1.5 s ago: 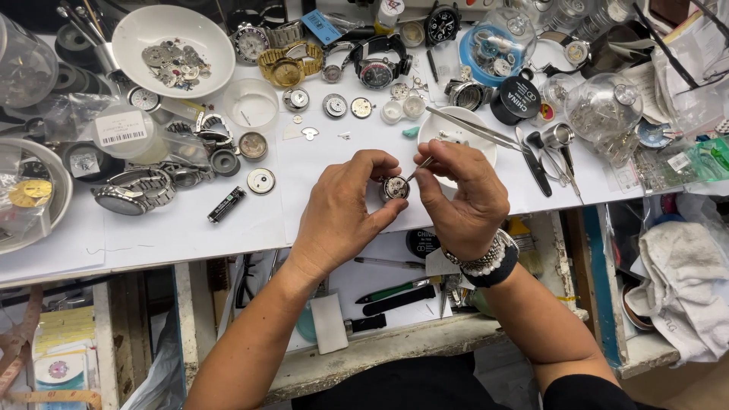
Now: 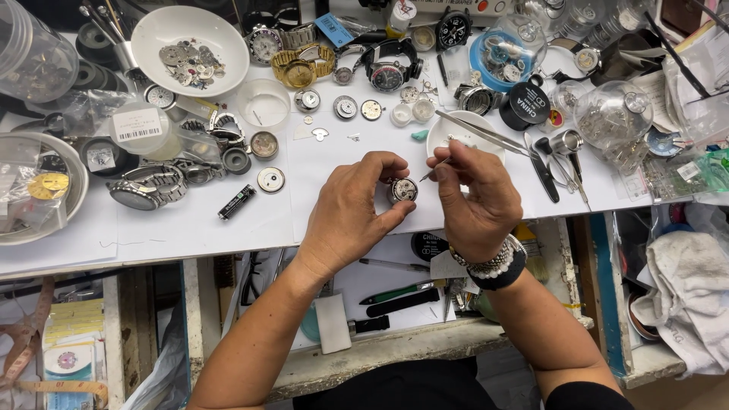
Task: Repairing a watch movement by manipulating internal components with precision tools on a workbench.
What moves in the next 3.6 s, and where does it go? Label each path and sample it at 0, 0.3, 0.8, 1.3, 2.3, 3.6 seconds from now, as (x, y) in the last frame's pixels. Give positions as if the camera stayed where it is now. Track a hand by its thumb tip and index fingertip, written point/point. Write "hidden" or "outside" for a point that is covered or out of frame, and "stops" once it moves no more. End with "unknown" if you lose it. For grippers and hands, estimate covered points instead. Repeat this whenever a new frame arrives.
small precision screwdriver: (439, 167) (449, 177) (453, 176) (428, 170) (419, 168) (416, 171)
left hand: (410, 206)/(403, 166) (411, 208)/(401, 155) (404, 212)/(389, 143) (410, 213)/(390, 137) (413, 211)/(392, 142) (414, 210)/(391, 145)
right hand: (443, 165)/(457, 143) (453, 176)/(467, 156) (461, 176)/(483, 153) (432, 169)/(450, 146) (410, 165)/(423, 141) (416, 172)/(422, 145)

